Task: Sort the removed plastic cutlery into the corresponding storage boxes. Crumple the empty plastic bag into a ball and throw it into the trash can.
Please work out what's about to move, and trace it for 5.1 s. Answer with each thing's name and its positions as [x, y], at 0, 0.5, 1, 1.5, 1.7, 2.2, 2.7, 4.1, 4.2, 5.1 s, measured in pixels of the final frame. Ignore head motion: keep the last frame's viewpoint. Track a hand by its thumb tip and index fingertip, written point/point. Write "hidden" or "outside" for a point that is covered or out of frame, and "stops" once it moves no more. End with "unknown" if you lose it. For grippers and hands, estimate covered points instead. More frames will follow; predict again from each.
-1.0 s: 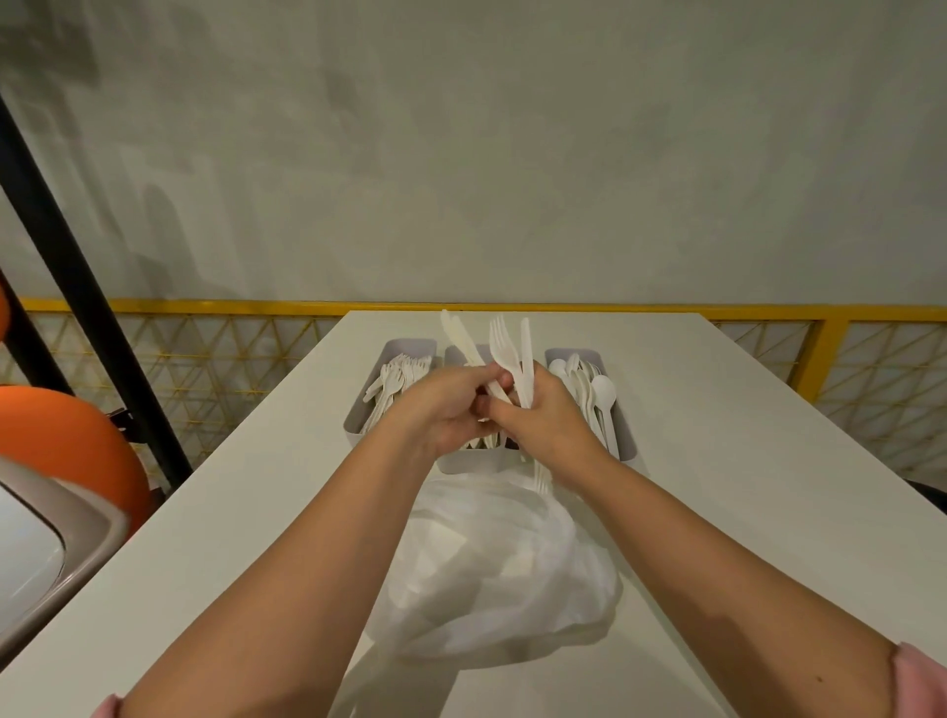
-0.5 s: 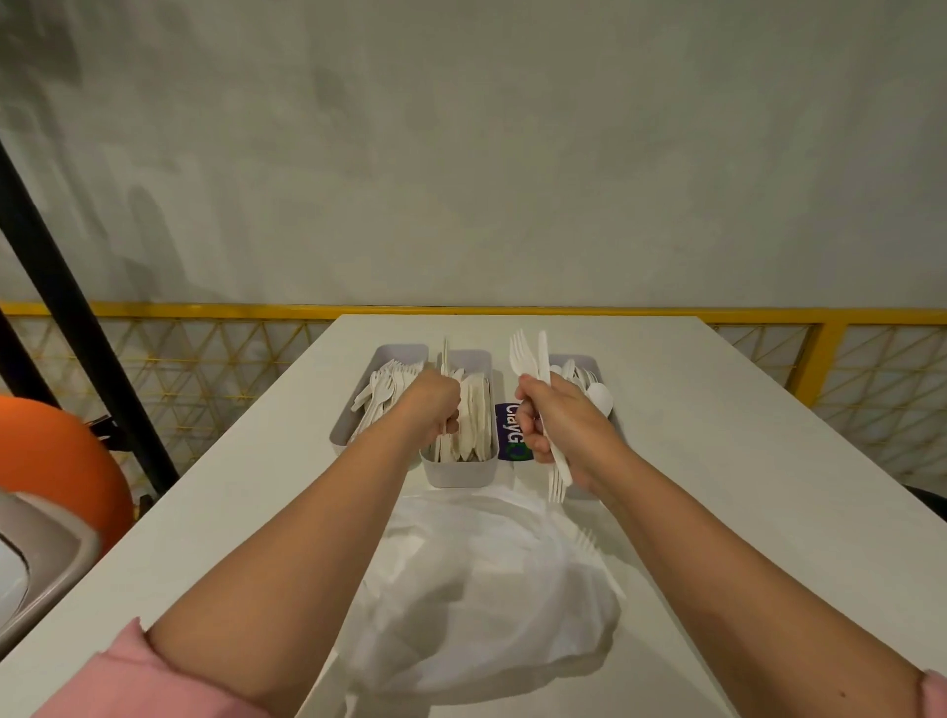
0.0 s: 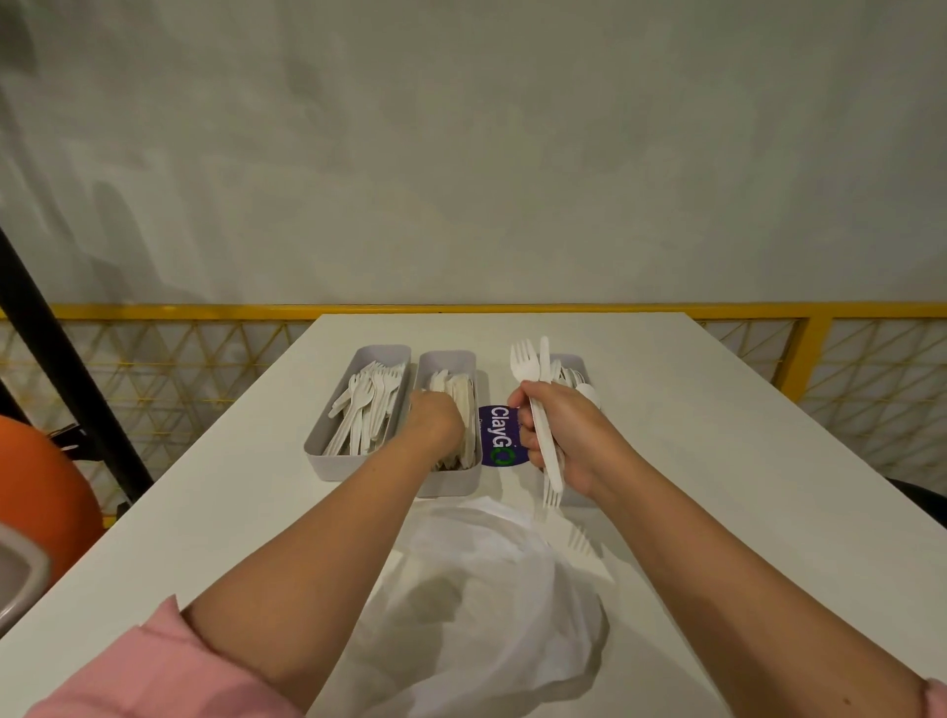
white plastic fork: [540, 416] [533, 414] [454, 418] [450, 429] [439, 433] [347, 395] hidden hidden hidden hidden
white plastic fork: [549, 422] [542, 420] [522, 404] [459, 412] [451, 441] [339, 404] hidden hidden hidden hidden
translucent white plastic bag: [473, 610] [473, 610] [473, 610] [473, 610] [473, 610] [473, 610] [473, 610] [441, 589] [445, 607] [476, 599]
left hand: [449, 417]/[440, 407] [496, 379]/[504, 397] [438, 387]/[451, 374] [448, 404]/[474, 400] [433, 397]/[452, 404] [341, 367]/[355, 365] [355, 391]/[344, 376] [294, 599]/[348, 595] [300, 632]/[358, 628] [426, 601]/[458, 575]
right hand: [516, 396]/[510, 407] [511, 386]/[500, 404] [504, 369]/[484, 394] [464, 416]/[435, 390] [448, 448]/[413, 401] [454, 440]/[417, 398] [455, 446]/[425, 419] [585, 550]/[526, 534] [600, 553]/[536, 553] outside/[416, 586]

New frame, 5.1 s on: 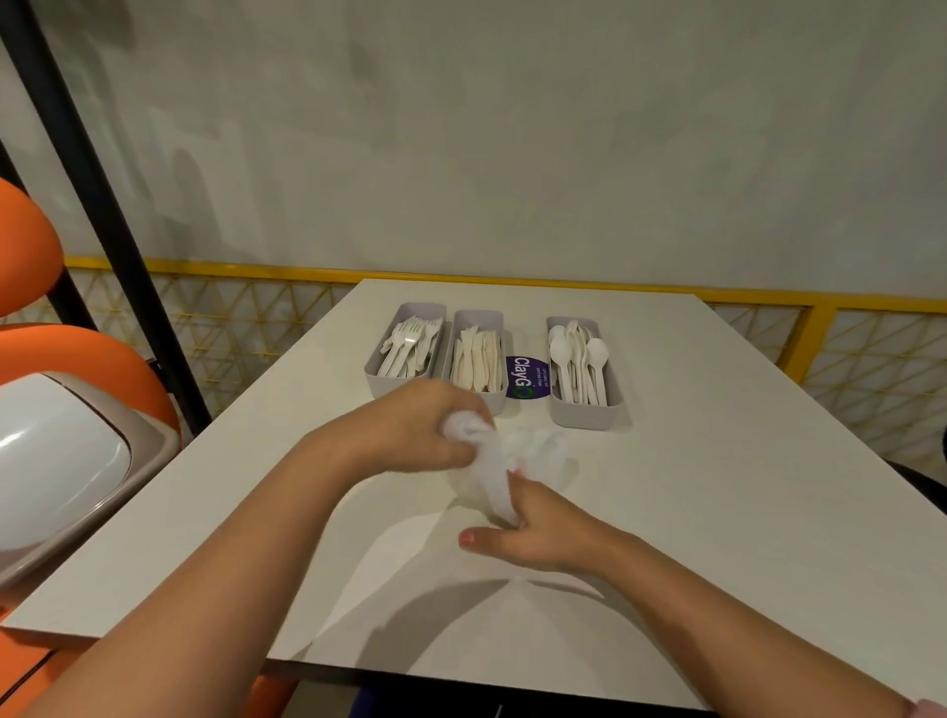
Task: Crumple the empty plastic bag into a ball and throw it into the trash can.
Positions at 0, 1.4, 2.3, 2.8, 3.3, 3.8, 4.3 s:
translucent white plastic bag: [506, 459] [526, 480] [459, 405] [300, 326] [47, 401] [102, 462] hidden
white trash can swing lid: [49, 459] [49, 459] [49, 459] [49, 459] [49, 459] outside outside
left hand: [473, 449]/[495, 438] [543, 520]/[537, 473] [456, 415]/[459, 410] [306, 325]/[326, 314] [49, 403]/[32, 403] [102, 470]/[57, 474] [96, 423]/[86, 431]
right hand: [448, 536]/[458, 462] [558, 465]/[557, 486] [461, 382]/[464, 391] [319, 311]/[315, 307] [120, 360]/[116, 369] [139, 406]/[139, 415] [187, 344]/[185, 359]

